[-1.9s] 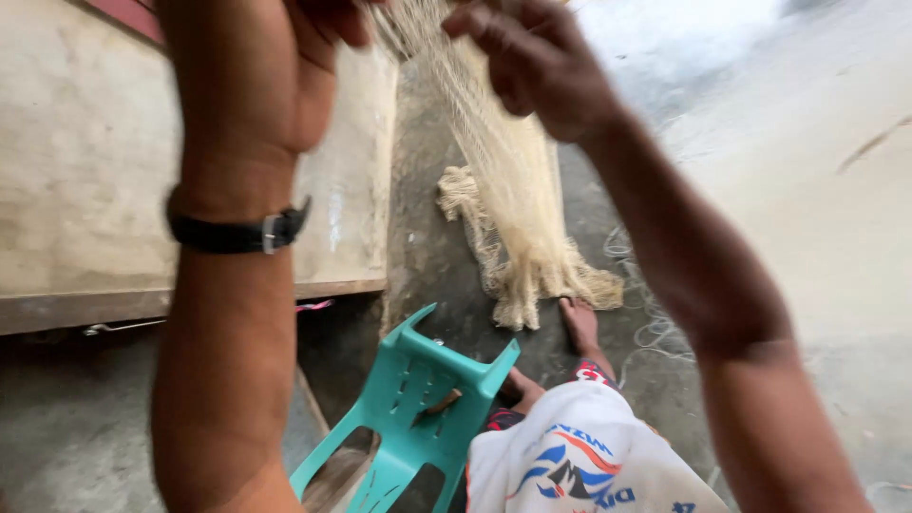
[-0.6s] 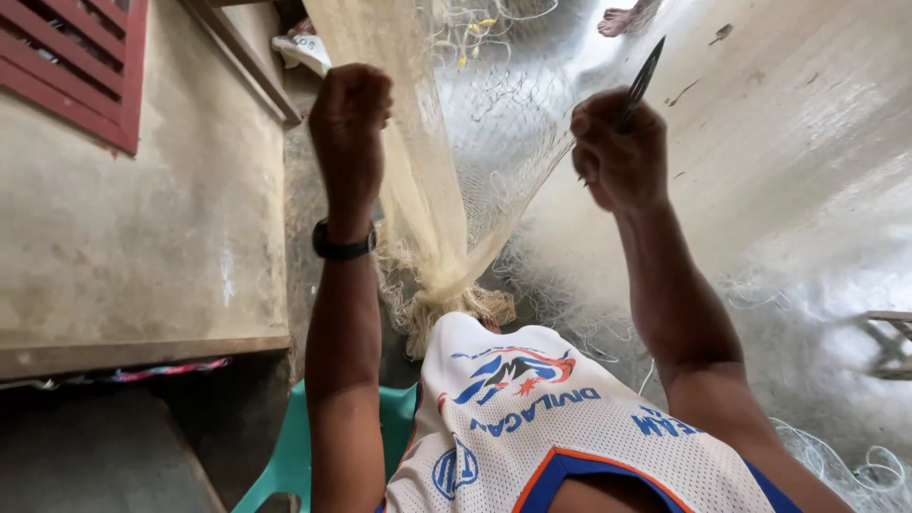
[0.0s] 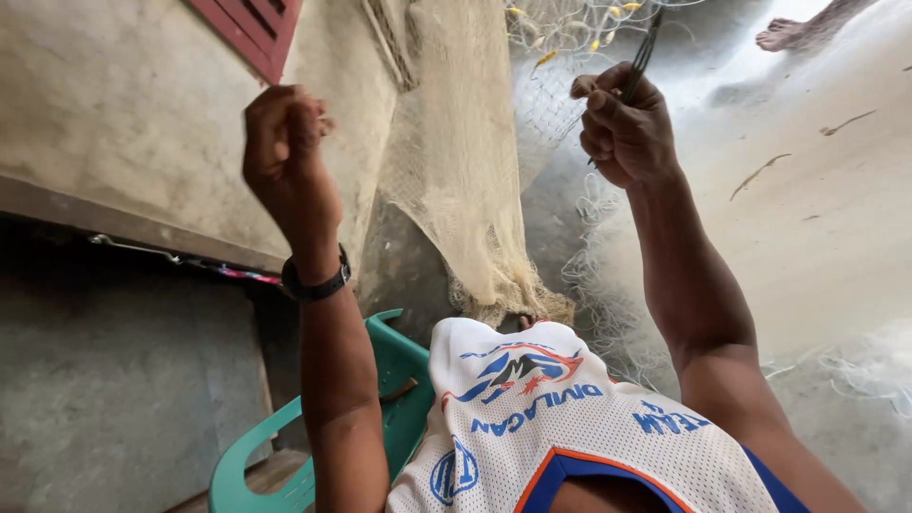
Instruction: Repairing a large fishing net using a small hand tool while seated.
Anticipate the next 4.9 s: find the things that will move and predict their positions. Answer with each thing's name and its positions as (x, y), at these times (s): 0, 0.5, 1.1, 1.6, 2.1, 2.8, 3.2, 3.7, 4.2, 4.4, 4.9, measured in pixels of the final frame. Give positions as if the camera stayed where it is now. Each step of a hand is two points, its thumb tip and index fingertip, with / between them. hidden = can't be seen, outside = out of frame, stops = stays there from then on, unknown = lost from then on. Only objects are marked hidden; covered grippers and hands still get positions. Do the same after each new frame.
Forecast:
cream fishing net: (463, 164) (431, 180) (427, 165) (401, 193) (441, 171) (502, 117) (519, 97) (494, 99) (470, 98) (467, 96) (461, 100)
slim gray netting needle: (631, 81) (571, 76) (488, 118) (535, 91) (587, 61) (766, 57) (773, 15) (656, 43) (599, 47) (602, 35) (537, 35)
left hand: (301, 107)/(311, 106) (172, 172)/(183, 191) (191, 167)/(209, 178) (119, 213)/(131, 225) (115, 151)/(104, 159) (352, 78)/(340, 57) (366, 80)/(356, 59) (352, 108)/(344, 94) (298, 118)/(292, 107) (298, 115)/(290, 105) (305, 139)/(293, 135)
right hand: (593, 97)/(603, 95) (521, 93)/(539, 96) (459, 154)/(465, 126) (368, 71)/(372, 55) (547, 58)/(554, 71) (707, 75)/(709, 80) (708, 26)/(716, 44) (606, 58)/(623, 61) (556, 63)/(571, 62) (557, 58)/(573, 55) (507, 65)/(520, 55)

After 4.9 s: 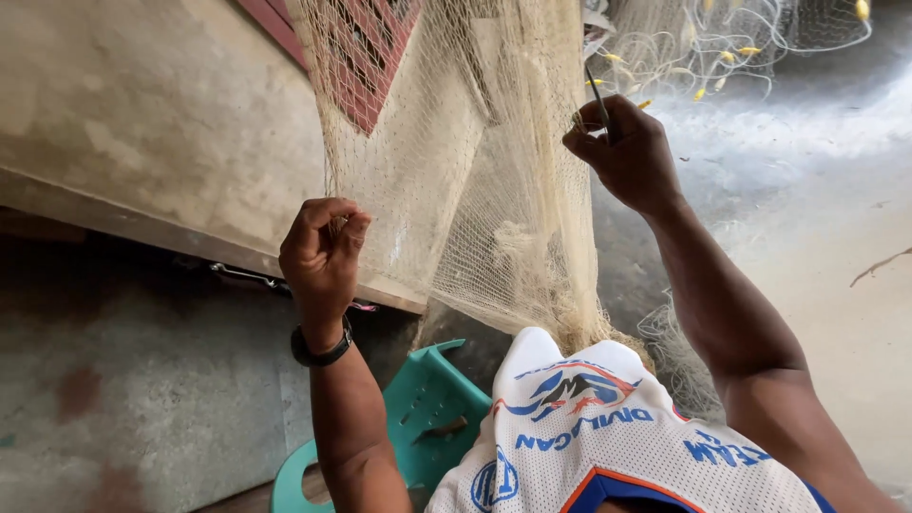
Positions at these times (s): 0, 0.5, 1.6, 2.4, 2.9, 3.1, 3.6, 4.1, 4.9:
cream fishing net: (513, 178) (492, 188) (478, 168) (486, 169) (490, 167) (489, 173) (464, 160) (493, 153) (498, 156)
slim gray netting needle: (603, 111) (569, 119) (431, 157) (445, 223) (443, 229) (431, 230) (451, 208) (470, 187) (454, 186)
left hand: (362, 215)/(352, 212) (318, 225)/(304, 218) (311, 247)/(300, 244) (341, 188)/(336, 183) (409, 169)/(381, 161) (394, 161)/(376, 154) (350, 170)/(349, 161) (411, 175)/(405, 171) (424, 184)/(418, 174)
right hand: (569, 139)/(583, 130) (538, 140)/(550, 131) (389, 168)/(379, 161) (385, 226)/(389, 220) (403, 209)/(405, 211) (399, 205)/(399, 210) (430, 239)/(434, 192) (482, 207)/(465, 181) (460, 202)/(441, 183)

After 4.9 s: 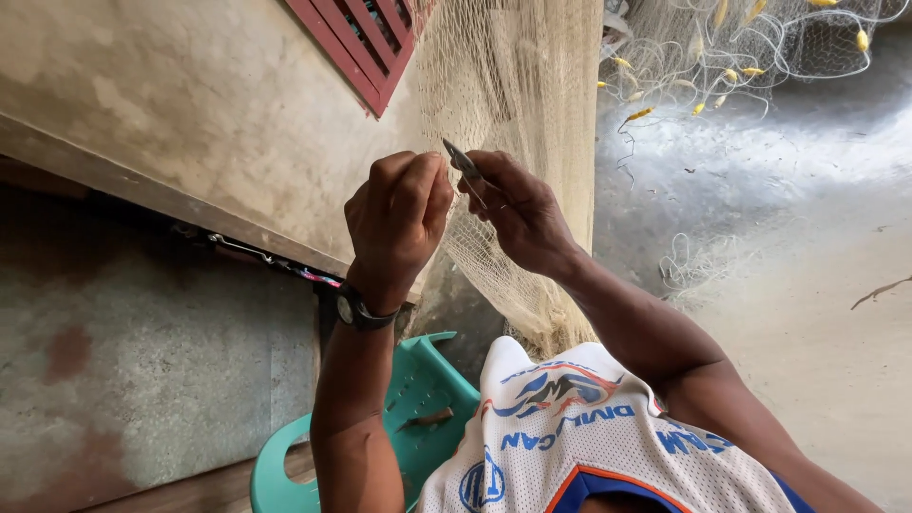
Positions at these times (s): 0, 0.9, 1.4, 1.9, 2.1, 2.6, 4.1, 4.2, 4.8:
cream fishing net: (520, 143) (499, 123) (508, 127) (500, 214) (504, 209) (486, 204) (453, 182) (453, 179) (485, 169)
slim gray netting needle: (470, 171) (466, 165) (473, 194) (517, 157) (559, 169) (471, 114) (494, 245) (482, 254) (301, 374)
left hand: (443, 165)/(438, 154) (443, 174)/(433, 171) (477, 203)/(471, 196) (480, 181)/(477, 162) (472, 170)/(467, 152) (425, 166)/(424, 153) (387, 179)/(375, 168) (391, 186)/(379, 174) (349, 161)/(348, 158)
right hand: (475, 188)/(458, 166) (473, 170)/(468, 147) (501, 202)/(494, 165) (492, 173)/(489, 137) (543, 181)/(540, 146) (523, 95)/(524, 90) (487, 230)/(472, 231) (472, 235)/(454, 230) (316, 371)/(294, 356)

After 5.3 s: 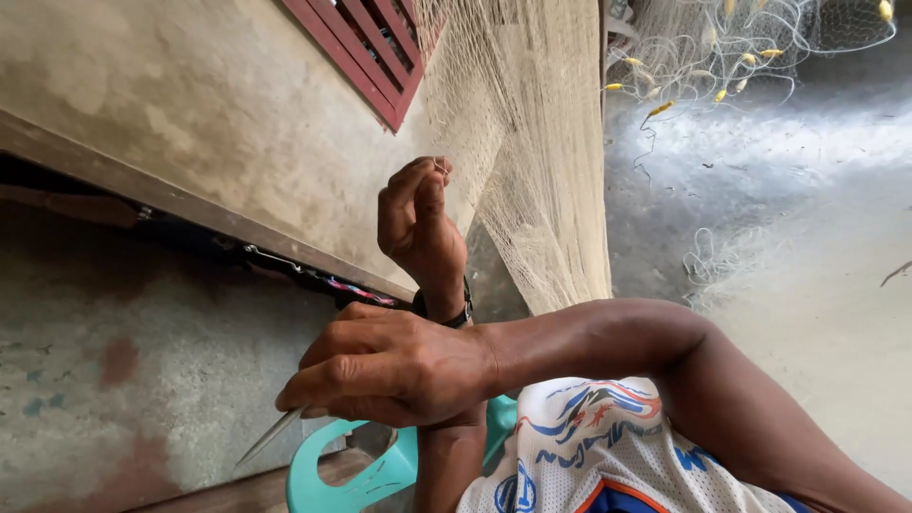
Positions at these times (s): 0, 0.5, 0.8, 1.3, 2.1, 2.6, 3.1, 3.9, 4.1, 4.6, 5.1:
cream fishing net: (534, 157) (566, 169) (528, 133) (527, 262) (524, 211) (528, 271) (531, 172) (525, 177) (513, 148) (491, 212) (523, 281)
slim gray netting needle: (289, 418) (356, 408) (391, 305) (444, 150) (497, 137) (463, 234) (431, 373) (314, 460) (360, 368) (458, 169) (424, 158)
left hand: (432, 181)/(429, 176) (448, 181)/(453, 181) (415, 161)/(414, 161) (418, 163)/(418, 162) (454, 161)/(454, 151) (463, 158)/(460, 155) (443, 178)/(445, 171) (431, 196)/(430, 190) (417, 182)/(415, 185) (405, 184)/(405, 185) (440, 181)/(434, 170)
right hand: (330, 400)/(286, 397) (375, 422)/(344, 391) (513, 200)/(510, 195) (460, 154)/(455, 142) (527, 112)/(503, 107) (469, 237)/(461, 211) (389, 490)/(376, 479) (369, 450)/(324, 439) (458, 264)/(446, 269) (481, 177)/(467, 165) (426, 157)/(417, 142)

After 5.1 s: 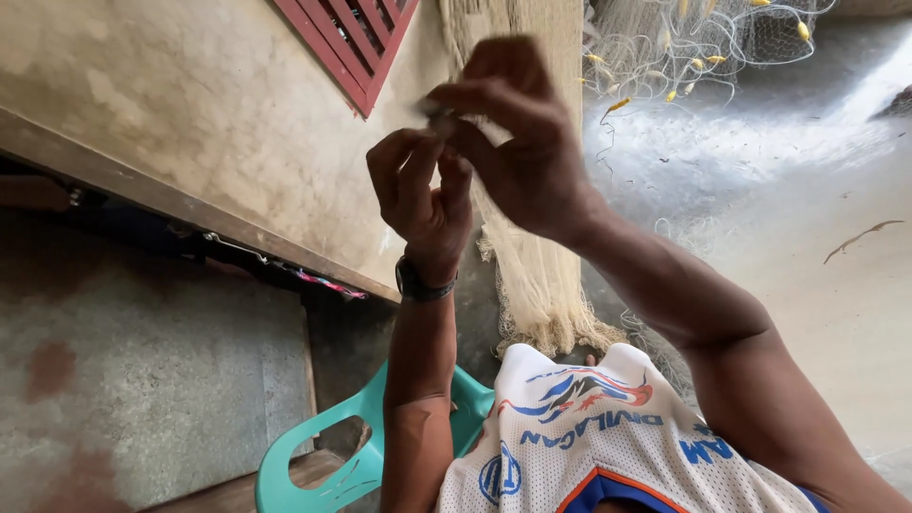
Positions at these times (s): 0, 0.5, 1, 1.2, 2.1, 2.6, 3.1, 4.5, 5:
cream fishing net: (530, 249) (512, 186) (511, 251) (499, 123) (530, 144) (544, 147) (523, 165) (525, 116) (522, 144)
slim gray netting needle: (439, 117) (462, 118) (461, 206) (478, 217) (424, 369) (385, 379) (537, 232) (479, 143) (507, 284)
left hand: (445, 149)/(440, 136) (428, 140)/(430, 131) (438, 139)/(435, 138) (438, 150)/(435, 143) (450, 161)/(452, 156) (500, 154)/(478, 140) (431, 166)/(443, 160) (467, 169)/(464, 150) (445, 159)/(449, 143)
right hand: (441, 116)/(432, 100) (490, 78)/(464, 92) (446, 201)/(435, 196) (447, 249)/(451, 236) (455, 369)/(414, 354) (424, 373)/(378, 362) (548, 229)/(531, 224) (451, 212)/(430, 201) (464, 385)/(449, 376)

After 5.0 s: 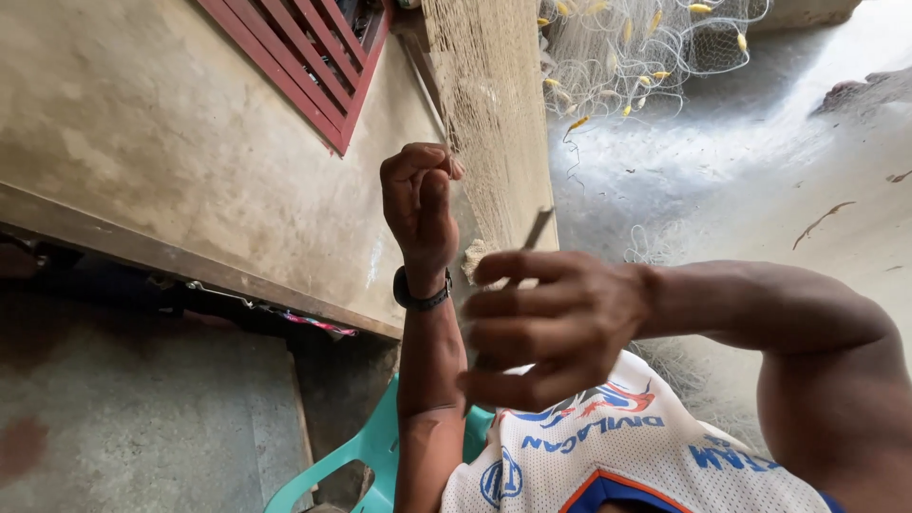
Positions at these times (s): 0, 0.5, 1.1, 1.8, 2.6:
cream fishing net: (506, 157) (510, 177) (498, 157) (485, 208) (478, 129)
slim gray netting needle: (510, 285) (737, 55) (350, 406) (447, 165) (432, 207)
left hand: (435, 177)/(436, 163) (452, 174)/(439, 170) (422, 182)/(409, 169) (386, 197)/(399, 182) (422, 201)/(438, 186)
right hand: (481, 389)/(464, 382) outside/(735, 63) (319, 473)/(294, 468) (468, 164)/(454, 156) (458, 222)/(424, 204)

